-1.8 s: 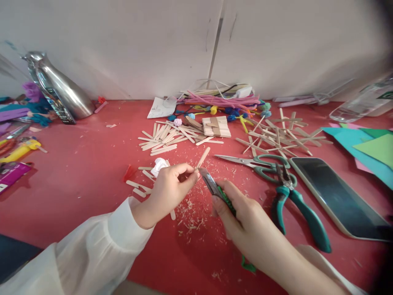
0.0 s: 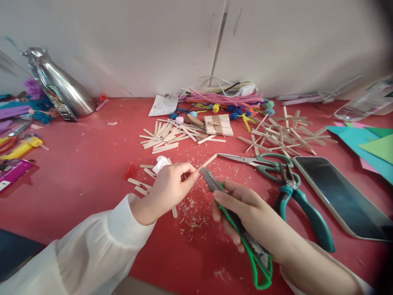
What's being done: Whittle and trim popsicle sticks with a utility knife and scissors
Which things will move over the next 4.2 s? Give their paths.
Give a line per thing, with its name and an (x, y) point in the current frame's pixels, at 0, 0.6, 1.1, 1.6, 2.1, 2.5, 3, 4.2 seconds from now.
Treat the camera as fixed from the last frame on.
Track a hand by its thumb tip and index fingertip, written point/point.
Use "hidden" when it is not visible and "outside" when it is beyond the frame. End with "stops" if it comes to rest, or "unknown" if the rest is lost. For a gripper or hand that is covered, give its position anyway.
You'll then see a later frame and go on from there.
wooden popsicle stick: (204, 165) (203, 167) (205, 171) (200, 164) (203, 170) (203, 167) (202, 140) (202, 156)
green utility knife: (236, 224) (229, 210) (242, 213) (238, 210) (245, 188) (240, 182) (224, 191) (216, 187)
left hand: (196, 174)/(193, 183) (196, 175)/(191, 186) (196, 177)/(191, 187) (196, 170)/(199, 176) (199, 176)/(196, 185) (196, 168)/(183, 180) (199, 145)/(195, 158) (201, 159)/(199, 167)
right hand: (212, 189)/(214, 199) (215, 197)/(216, 202) (224, 196)/(223, 200) (216, 192)/(223, 202) (229, 172)/(231, 177) (226, 175)/(232, 181) (223, 175)/(220, 159) (257, 175)/(250, 160)

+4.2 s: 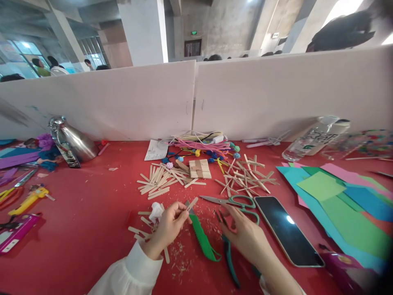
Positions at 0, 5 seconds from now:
wooden popsicle stick: (190, 206) (201, 211)
gray-green scissors: (233, 205) (214, 270)
left hand: (189, 210)/(188, 215) outside/(218, 256)
right hand: (231, 220)/(227, 205) (202, 281)/(207, 293)

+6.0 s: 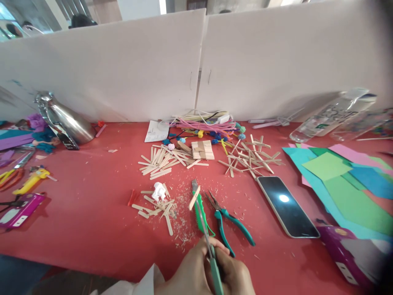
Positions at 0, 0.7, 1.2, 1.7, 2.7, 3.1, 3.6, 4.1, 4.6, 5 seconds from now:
wooden popsicle stick: (195, 197) (199, 188) (195, 186) (188, 178) (193, 158) (196, 160) (196, 159) (195, 156) (198, 160) (197, 162)
gray-green scissors: (210, 248) (214, 240) (212, 241) (210, 243) (214, 202) (214, 203) (214, 204) stops
left hand: outside/(228, 256) (191, 189)/(191, 202) (187, 184)/(188, 198) (178, 177)/(178, 192) (190, 156)/(186, 166) (191, 158)/(189, 169) (191, 158)/(186, 170) (190, 156)/(186, 167) (191, 158)/(188, 170) (193, 161)/(189, 173)

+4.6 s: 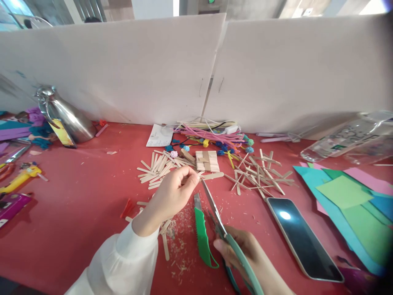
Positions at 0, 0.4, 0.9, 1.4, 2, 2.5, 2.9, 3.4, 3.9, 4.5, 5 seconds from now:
wooden popsicle stick: (206, 177) (205, 179) (204, 181) (205, 179) (203, 180) (201, 178) (196, 172) (205, 172) (200, 171) (188, 154) (194, 166)
gray-green scissors: (223, 232) (222, 232) (218, 233) (220, 231) (214, 234) (213, 231) (208, 220) (216, 215) (215, 214) (218, 216) (223, 201)
left hand: (200, 174)/(194, 187) (200, 178)/(195, 191) (199, 179)/(192, 192) (202, 179)/(197, 189) (206, 185)/(204, 195) (203, 183)/(203, 192) (197, 175)/(197, 183) (198, 173)/(194, 189) (195, 172)/(190, 186) (181, 159)/(183, 172) (189, 166)/(191, 171)
right hand: (213, 239)/(227, 254) (212, 239)/(226, 256) (208, 241)/(224, 258) (206, 237)/(223, 251) (203, 234)/(218, 251) (199, 231)/(212, 243) (212, 223)/(204, 214) (208, 219)/(211, 228) (208, 219)/(212, 227) (226, 226)/(217, 215) (228, 212)/(227, 208)

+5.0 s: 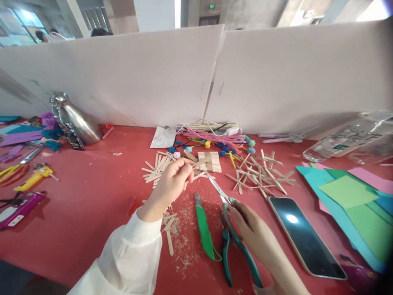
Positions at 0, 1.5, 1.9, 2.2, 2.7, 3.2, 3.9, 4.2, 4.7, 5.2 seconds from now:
wooden popsicle stick: (196, 165) (211, 172) (194, 166) (190, 186) (188, 191) (192, 197) (205, 215) stops
green utility knife: (204, 229) (204, 229) (204, 229) (204, 229) (204, 229) (213, 217) (232, 211) (231, 208) (222, 243) (226, 251)
gray-green scissors: (225, 199) (224, 225) (237, 200) (236, 201) (239, 202) stops
left hand: (192, 165)/(194, 170) (201, 176)/(200, 181) (188, 171)/(186, 179) (185, 188)/(183, 196) (183, 192)/(183, 197) (187, 197)/(187, 199) (204, 220)/(203, 219) (197, 213)/(200, 217) stops
right hand: (230, 209)/(229, 207) (212, 233)/(223, 239) (239, 212)/(243, 212) (241, 208)/(241, 203) (226, 242)/(227, 223) (212, 218)/(209, 204) (218, 207)/(221, 207) (219, 208)/(221, 211) (223, 252)/(217, 228) (227, 259)/(222, 230)

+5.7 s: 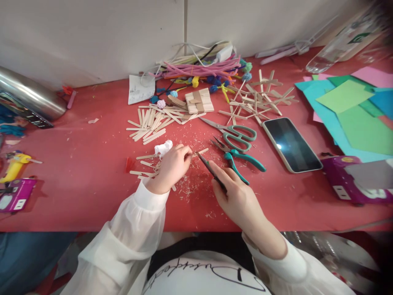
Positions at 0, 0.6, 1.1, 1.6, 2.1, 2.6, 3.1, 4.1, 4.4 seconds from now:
green utility knife: (216, 178) (213, 176) (212, 177) (212, 177) (211, 177) (211, 177) (208, 175) (211, 178) (213, 178)
right hand: (219, 182)/(210, 163) (217, 181)/(208, 164) (213, 181)/(206, 164) (214, 181)/(207, 164) (211, 180)/(205, 162) (212, 181)/(206, 164) (212, 183)/(206, 165) (214, 187)/(203, 168) (215, 186)/(206, 167)

